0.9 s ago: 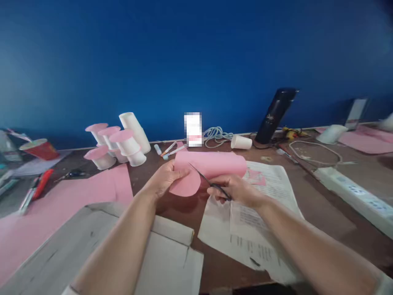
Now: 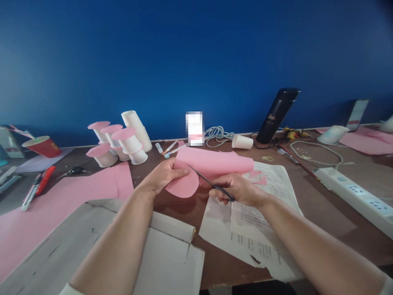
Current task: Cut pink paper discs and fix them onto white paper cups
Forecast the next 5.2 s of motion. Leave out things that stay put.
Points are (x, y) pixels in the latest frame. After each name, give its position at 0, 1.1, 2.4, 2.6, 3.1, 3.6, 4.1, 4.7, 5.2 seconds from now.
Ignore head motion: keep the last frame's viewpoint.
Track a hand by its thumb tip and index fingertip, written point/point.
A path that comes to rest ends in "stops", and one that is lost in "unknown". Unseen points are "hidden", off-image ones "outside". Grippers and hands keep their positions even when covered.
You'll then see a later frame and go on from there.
black-handled scissors: (212, 184) (216, 170) stops
pink paper sheet with a round cutout: (218, 163) (220, 155) (215, 152) (216, 149) (222, 145) (230, 140) (226, 145) (226, 146) (229, 147)
pink paper disc: (184, 182) (195, 159) (193, 159) (192, 162) (193, 162) (194, 163) (193, 162) (193, 161) (192, 158)
left hand: (191, 171)/(191, 165) (200, 164)/(201, 161) stops
right hand: (210, 192)/(215, 200) (210, 177)/(206, 172) stops

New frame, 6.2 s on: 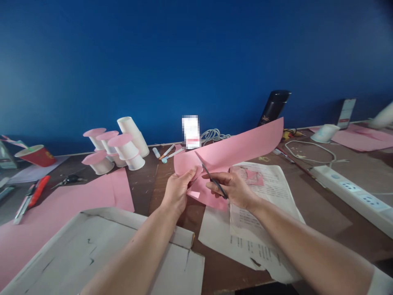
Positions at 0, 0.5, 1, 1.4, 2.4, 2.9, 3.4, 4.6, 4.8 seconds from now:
pink paper sheet with a round cutout: (230, 154) (229, 153) (230, 153) (231, 154) (232, 157) (232, 161) stops
left hand: (199, 168)/(197, 171) (198, 166)/(195, 174) (199, 166)/(196, 172) (198, 166)/(193, 175) (192, 164)/(190, 172) (195, 166)/(191, 177) (195, 166)/(189, 178) (195, 166)/(192, 176) (198, 168)/(195, 175)

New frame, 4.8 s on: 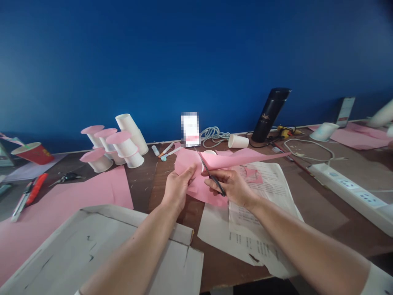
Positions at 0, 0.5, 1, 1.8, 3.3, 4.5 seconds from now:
left hand: (197, 166)/(194, 173) (198, 166)/(194, 176) (198, 166)/(196, 172) (195, 164)/(190, 173) (196, 164)/(194, 168) (196, 165)/(196, 165)

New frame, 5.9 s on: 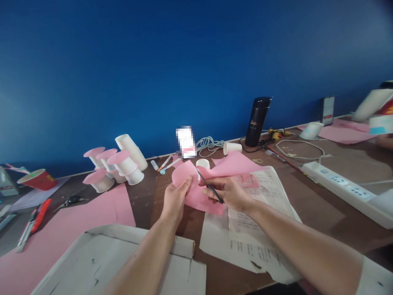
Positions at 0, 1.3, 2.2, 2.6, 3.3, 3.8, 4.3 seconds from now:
left hand: (191, 177)/(192, 176) (190, 176)/(190, 177) (189, 177)/(189, 176) (190, 176)/(189, 175) (188, 176)/(188, 180) (186, 174)/(184, 184) (190, 176)/(189, 182)

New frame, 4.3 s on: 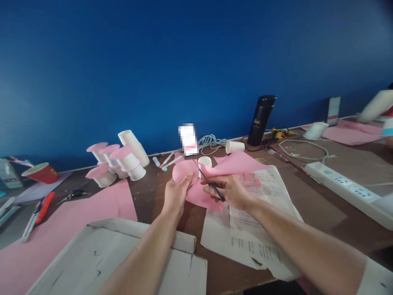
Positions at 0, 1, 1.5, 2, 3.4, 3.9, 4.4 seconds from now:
black-handled scissors: (209, 184) (208, 184) (210, 184) (210, 183) (210, 182) (240, 157) hidden
pink paper sheet with a round cutout: (230, 166) (229, 167) (230, 167) (230, 167) (231, 167) (216, 166) hidden
pink paper disc: (185, 173) (182, 172) (185, 173) (185, 172) (186, 172) (181, 169) (172, 167)
left hand: (192, 172)/(192, 179) (190, 172)/(188, 179) (192, 173)/(192, 179) (192, 172)/(190, 181) (192, 172)/(191, 178) (188, 172)/(187, 174) (181, 170)/(178, 170)
right hand: (204, 188)/(201, 185) (202, 190)/(199, 187) (204, 189)/(200, 184) (204, 189)/(200, 183) (204, 188)/(201, 184) (230, 157)/(229, 159) unknown

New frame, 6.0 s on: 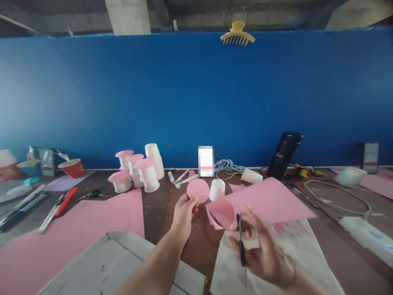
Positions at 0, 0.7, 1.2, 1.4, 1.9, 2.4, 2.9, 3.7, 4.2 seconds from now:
pink paper disc: (198, 191) (198, 193) (196, 196) (195, 195) (197, 196) (200, 198) stops

